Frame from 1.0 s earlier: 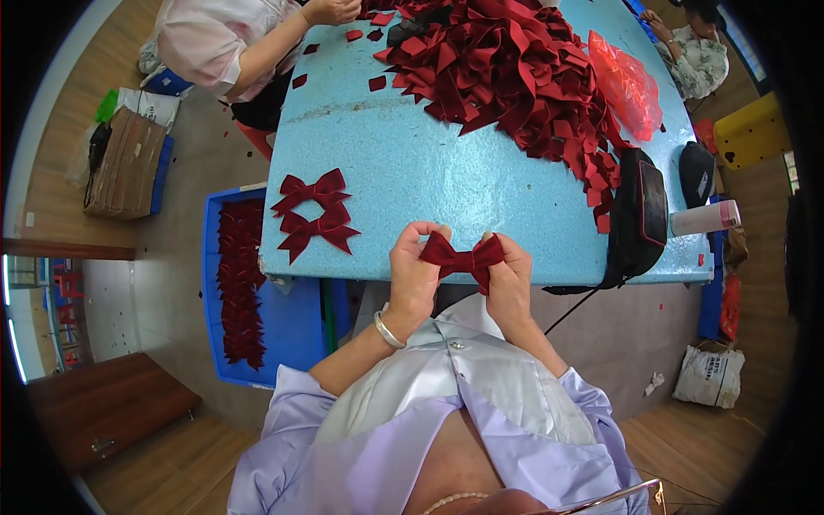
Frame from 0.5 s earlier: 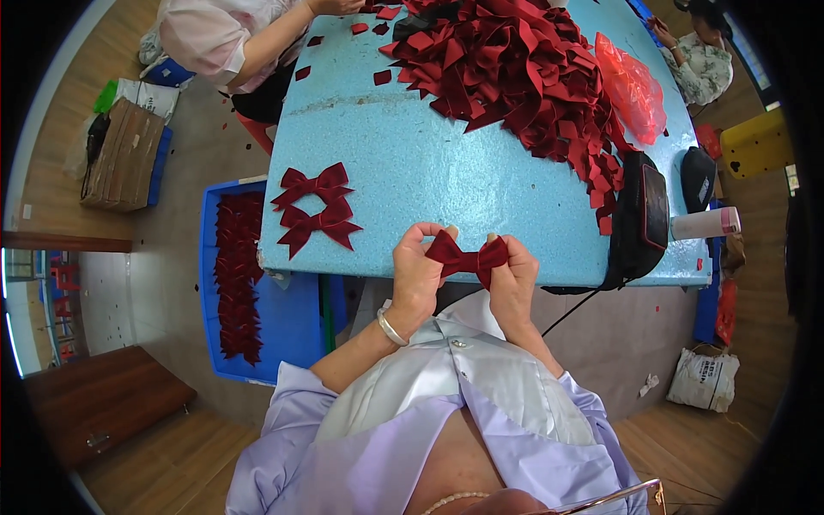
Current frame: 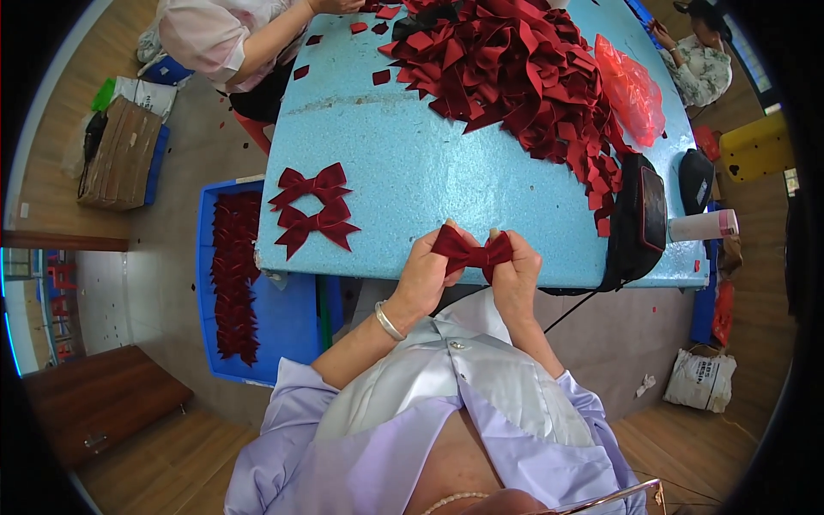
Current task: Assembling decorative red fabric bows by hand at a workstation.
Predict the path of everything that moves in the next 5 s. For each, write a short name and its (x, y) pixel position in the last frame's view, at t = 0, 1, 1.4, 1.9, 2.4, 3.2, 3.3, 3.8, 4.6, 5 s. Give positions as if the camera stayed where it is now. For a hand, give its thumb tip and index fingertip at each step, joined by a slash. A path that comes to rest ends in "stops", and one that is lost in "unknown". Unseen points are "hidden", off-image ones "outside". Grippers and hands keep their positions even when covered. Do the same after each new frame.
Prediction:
dark red velvet ribbon bow: (474, 257) (478, 253) (484, 245) (473, 250) (473, 235) (471, 225) (471, 224) (470, 229) (470, 241) (474, 244)
left hand: (452, 224)/(473, 248) (457, 260)/(467, 230) (440, 233)/(451, 210) (472, 259)/(474, 246) (467, 243)/(469, 232) (467, 226)/(464, 213) (469, 227)/(467, 211) (469, 237)/(469, 209) (473, 248)/(473, 229) (477, 257)/(473, 232)
right hand: (493, 234)/(491, 253) (499, 225)/(495, 245) (502, 218)/(499, 235) (489, 246)/(486, 244) (531, 250)/(525, 252) (483, 257)/(481, 257) (482, 257)/(479, 256) (491, 250)/(488, 253) (518, 233)/(529, 232) (501, 242)/(504, 236)

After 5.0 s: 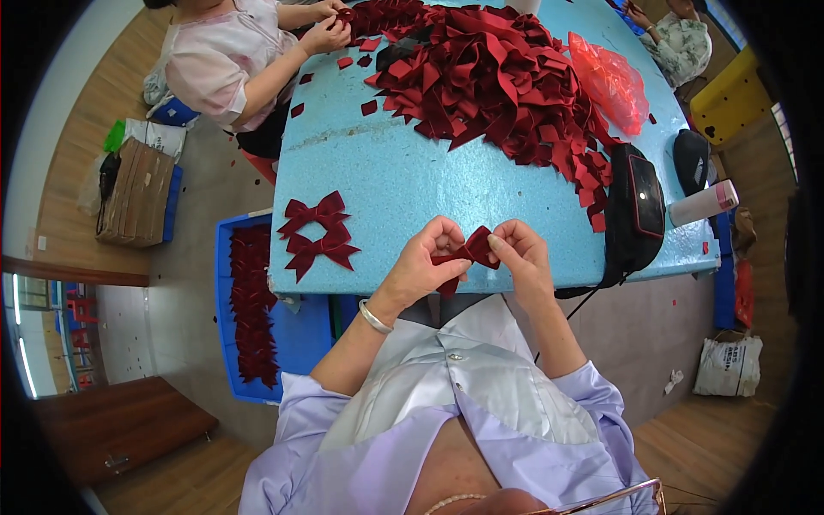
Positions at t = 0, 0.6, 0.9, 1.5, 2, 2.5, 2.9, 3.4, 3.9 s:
dark red velvet ribbon bow: (465, 254) (472, 266) (475, 270) (479, 270) (483, 264) stops
left hand: (468, 265)/(462, 242) (475, 259)/(472, 244) (475, 259)/(478, 254) (479, 261)/(486, 248) (477, 270)/(472, 244) (476, 265)/(467, 236) (481, 267)/(480, 247) (489, 266)/(484, 252) (485, 267)/(481, 256)
right hand: (491, 249)/(493, 242) (493, 260)/(489, 252) (501, 258)/(499, 252) (504, 262)/(508, 258) (509, 257)/(514, 250) (508, 257)/(506, 234) (505, 263)/(502, 238) (508, 261)/(510, 243) (505, 263)/(514, 268)

